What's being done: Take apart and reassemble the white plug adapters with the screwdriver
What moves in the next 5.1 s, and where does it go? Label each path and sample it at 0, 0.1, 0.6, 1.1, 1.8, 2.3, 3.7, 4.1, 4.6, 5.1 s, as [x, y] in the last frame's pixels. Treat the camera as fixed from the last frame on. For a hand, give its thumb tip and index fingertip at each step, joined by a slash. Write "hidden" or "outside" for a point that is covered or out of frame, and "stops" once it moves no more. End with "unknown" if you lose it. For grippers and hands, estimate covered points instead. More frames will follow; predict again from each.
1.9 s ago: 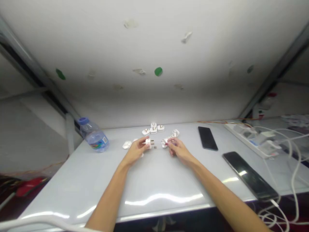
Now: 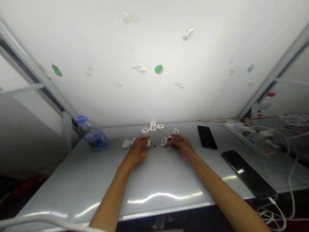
small screwdriver: [168, 137] [168, 136] [167, 152] [167, 151] [168, 148] [170, 139] stops
white plug adapter: [148, 142] [148, 142] [158, 149] [160, 147] [164, 144] stops
white plug adapter: [145, 130] [145, 130] [145, 130] [145, 130] [145, 130] [147, 133] [153, 139] stops
left hand: [146, 147]/[151, 137] [147, 146]/[151, 136] [161, 152]/[161, 142] [161, 150]/[162, 142] [148, 144]/[149, 142] [149, 134]/[147, 131] [156, 142]/[155, 134] stops
right hand: [170, 141]/[171, 136] [170, 141]/[171, 136] [160, 155]/[158, 145] [162, 155]/[160, 145] [167, 149]/[163, 143] [172, 142]/[166, 137] [173, 135]/[172, 139] [171, 136]/[172, 139] [172, 136]/[171, 140] [170, 139]/[171, 140]

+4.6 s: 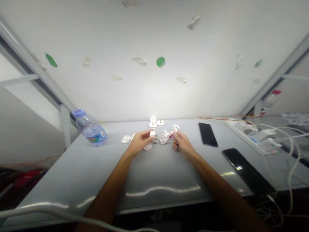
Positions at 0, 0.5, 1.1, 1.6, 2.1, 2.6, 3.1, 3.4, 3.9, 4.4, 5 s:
small screwdriver: [169, 137] [169, 137] [170, 137] [170, 137] [171, 136] [173, 143] [172, 146] [170, 146] [169, 145] [170, 143] [172, 133]
white plug adapter: [152, 136] [151, 136] [152, 135] [151, 135] [149, 134] [160, 145] [162, 145] [165, 144] [168, 143] [169, 142] [168, 141]
left hand: [156, 138]/[155, 130] [155, 137]/[153, 129] [155, 138]/[154, 130] [155, 138]/[154, 130] [151, 135]/[149, 127] [164, 149]/[165, 141] [164, 148]/[164, 141] [156, 142]/[158, 140] [155, 146]/[153, 138] [148, 145]/[149, 138] [154, 132]/[154, 128]
right hand: [172, 132]/[171, 137] [171, 135]/[171, 136] [171, 134]/[173, 134] [170, 135]/[170, 136] [170, 138]/[171, 137] [164, 149]/[161, 139] [163, 150]/[162, 141] [166, 149]/[162, 143] [165, 147]/[167, 142] [168, 145]/[168, 139] [174, 139]/[168, 132]

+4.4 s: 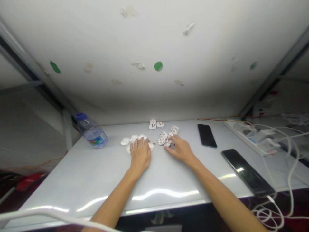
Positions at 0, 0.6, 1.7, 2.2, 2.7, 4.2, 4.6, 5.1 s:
small screwdriver: [170, 145] [171, 135] [176, 133] [168, 138] stops
white plug adapter: [153, 127] [154, 128] [146, 141] [151, 140] stops
left hand: [148, 147]/[149, 140] [154, 134]/[154, 130] [148, 145]/[146, 138] [152, 141]/[150, 134] [151, 138]/[150, 135] [150, 137]/[150, 135] [150, 137]/[150, 136] [152, 139]/[151, 136]
right hand: [167, 147]/[167, 140] [173, 141]/[167, 133] [174, 132]/[174, 133] [170, 135]/[170, 137] [169, 135]/[169, 138] [168, 136]/[167, 141] [167, 137]/[167, 140] [166, 140]/[169, 138]

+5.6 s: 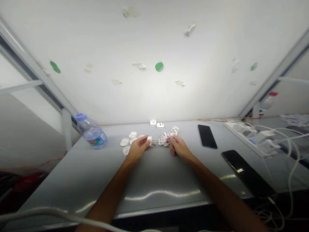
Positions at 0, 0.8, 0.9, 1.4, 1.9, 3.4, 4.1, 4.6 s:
small screwdriver: [168, 142] [168, 141] [168, 141] [168, 141] [166, 137] [170, 144] [175, 135] [179, 138]
white plug adapter: [150, 140] [150, 140] [150, 140] [148, 139] [155, 141] [162, 147] stops
white plug adapter: [160, 125] [160, 125] [160, 125] [160, 125] [160, 125] [160, 125] [157, 131] [155, 136]
left hand: [152, 140]/[150, 136] [152, 141]/[150, 136] [152, 141]/[150, 136] [151, 140]/[147, 134] [156, 143]/[153, 138] [155, 140]/[156, 136] [159, 134]/[158, 129] [155, 140]/[156, 131]
right hand: [168, 138]/[168, 141] [166, 140]/[168, 140] [166, 140]/[167, 140] [167, 142]/[166, 141] [167, 142]/[167, 138] [166, 147]/[164, 139] [174, 136]/[173, 133] [174, 134]/[174, 140]

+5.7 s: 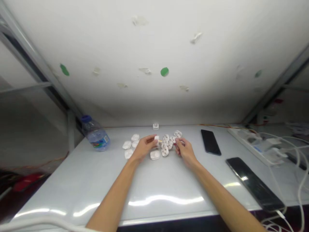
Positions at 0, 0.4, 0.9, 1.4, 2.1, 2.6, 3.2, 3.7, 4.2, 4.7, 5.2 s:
small screwdriver: [174, 143] [172, 142] [171, 138] [170, 138] [171, 138] [170, 139] [173, 136] [173, 146] [178, 145] [177, 144] [175, 139]
white plug adapter: [157, 140] [155, 140] [153, 138] [153, 137] [153, 138] [153, 138] [154, 137] [163, 143] [172, 143] stops
white plug cover: hidden hidden hidden hidden hidden hidden hidden hidden [153, 138] [153, 144] hidden
left hand: [159, 140]/[158, 136] [158, 139]/[157, 135] [155, 137]/[155, 134] [155, 137]/[154, 133] [155, 138]/[153, 133] [155, 138]/[153, 133] [156, 138]/[153, 132] [165, 145]/[165, 139] [157, 138]/[157, 137] [152, 140]/[153, 141] [155, 137]/[155, 132]
right hand: [175, 138]/[175, 142] [173, 140]/[173, 143] [169, 136]/[170, 138] [170, 136]/[171, 136] [170, 137]/[171, 136] [171, 136]/[170, 139] [172, 139]/[174, 138] [164, 149]/[163, 141] [172, 148]/[169, 140] [174, 148]/[171, 141] [175, 142]/[171, 138]

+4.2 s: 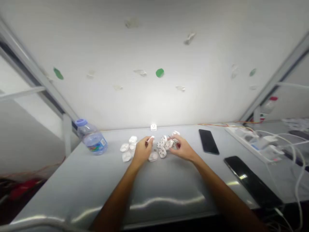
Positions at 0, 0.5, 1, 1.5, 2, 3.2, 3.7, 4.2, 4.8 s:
small screwdriver: [176, 146] [176, 145] [173, 140] [176, 140] [179, 138] [170, 142] stops
white plug adapter: [154, 127] [154, 127] [154, 127] [153, 130] [153, 140] [152, 142] stops
white plug cover: [151, 139] [151, 145] hidden hidden hidden hidden hidden hidden hidden
left hand: [154, 139]/[155, 139] [150, 142]/[151, 143] [153, 139]/[153, 133] [157, 134]/[155, 132] [155, 143]/[155, 137] [155, 143]/[154, 137] [155, 144]/[154, 137] stops
right hand: [170, 149]/[167, 141] [172, 149]/[170, 142] [173, 143]/[169, 139] [173, 140]/[172, 138] [173, 136]/[174, 138] [172, 137]/[172, 144] [171, 138]/[171, 142] [169, 141]/[169, 143] [170, 144]/[169, 143]

